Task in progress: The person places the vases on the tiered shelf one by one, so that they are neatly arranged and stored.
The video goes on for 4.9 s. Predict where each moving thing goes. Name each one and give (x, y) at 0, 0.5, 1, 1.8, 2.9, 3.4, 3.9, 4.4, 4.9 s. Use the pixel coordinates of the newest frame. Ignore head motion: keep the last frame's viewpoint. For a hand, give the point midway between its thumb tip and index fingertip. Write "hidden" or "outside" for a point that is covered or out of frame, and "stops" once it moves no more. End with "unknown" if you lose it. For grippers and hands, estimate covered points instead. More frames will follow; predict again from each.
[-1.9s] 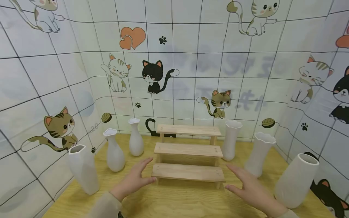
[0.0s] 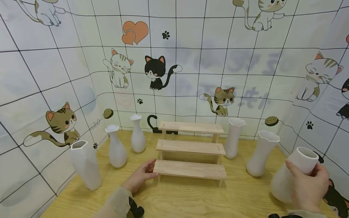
smooth tapered white vase: (293, 176) (270, 162) (244, 155) (220, 152) (207, 149) (204, 149) stops
right hand: (303, 158) (276, 148) (249, 139) (224, 136) (209, 135) (206, 135) stops

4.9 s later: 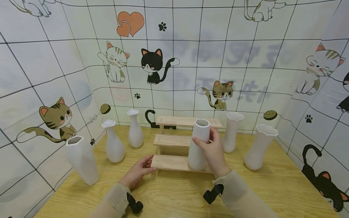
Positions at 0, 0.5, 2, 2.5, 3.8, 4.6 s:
left hand: (157, 161) (157, 161) (156, 161) (156, 161) (92, 145) (87, 162)
right hand: (202, 132) (203, 132) (221, 161) (221, 165) stops

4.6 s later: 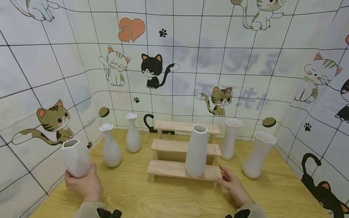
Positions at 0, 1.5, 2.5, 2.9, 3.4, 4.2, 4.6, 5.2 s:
faceted white vase: (77, 162) (101, 155) (118, 148) (123, 144) (134, 139) (156, 140) (164, 142) (171, 144)
left hand: (83, 165) (107, 159) (122, 153) (128, 150) (139, 146) (161, 147) (167, 148) (175, 149)

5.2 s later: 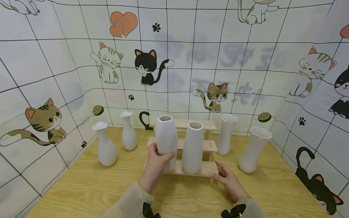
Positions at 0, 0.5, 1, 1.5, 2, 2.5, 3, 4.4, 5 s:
left hand: (170, 147) (173, 148) (175, 149) (176, 148) (176, 149) (173, 151) (154, 156) (105, 147) (107, 150)

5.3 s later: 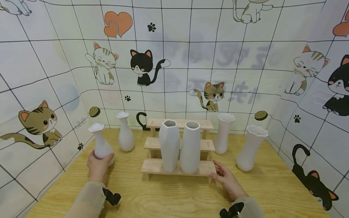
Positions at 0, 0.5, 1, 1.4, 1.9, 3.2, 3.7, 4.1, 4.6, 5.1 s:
narrow-necked bulbous white vase: (102, 148) (102, 147) (104, 146) (112, 142) (125, 135) (149, 126) (152, 124) (155, 123) (157, 123) (158, 123)
left hand: (105, 152) (105, 152) (107, 151) (115, 148) (129, 141) (152, 133) (156, 131) (158, 130) (161, 130) (161, 131)

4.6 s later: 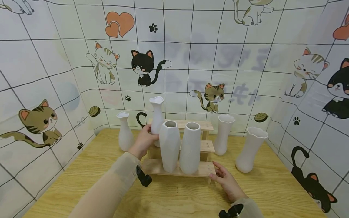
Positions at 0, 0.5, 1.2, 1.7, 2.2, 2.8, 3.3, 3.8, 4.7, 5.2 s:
left hand: (161, 131) (162, 131) (162, 132) (162, 133) (161, 133) (154, 142) (147, 158) (150, 164) stops
right hand: (213, 167) (213, 167) (213, 167) (213, 167) (213, 167) (213, 167) (213, 167) (216, 167) (257, 150) (253, 150)

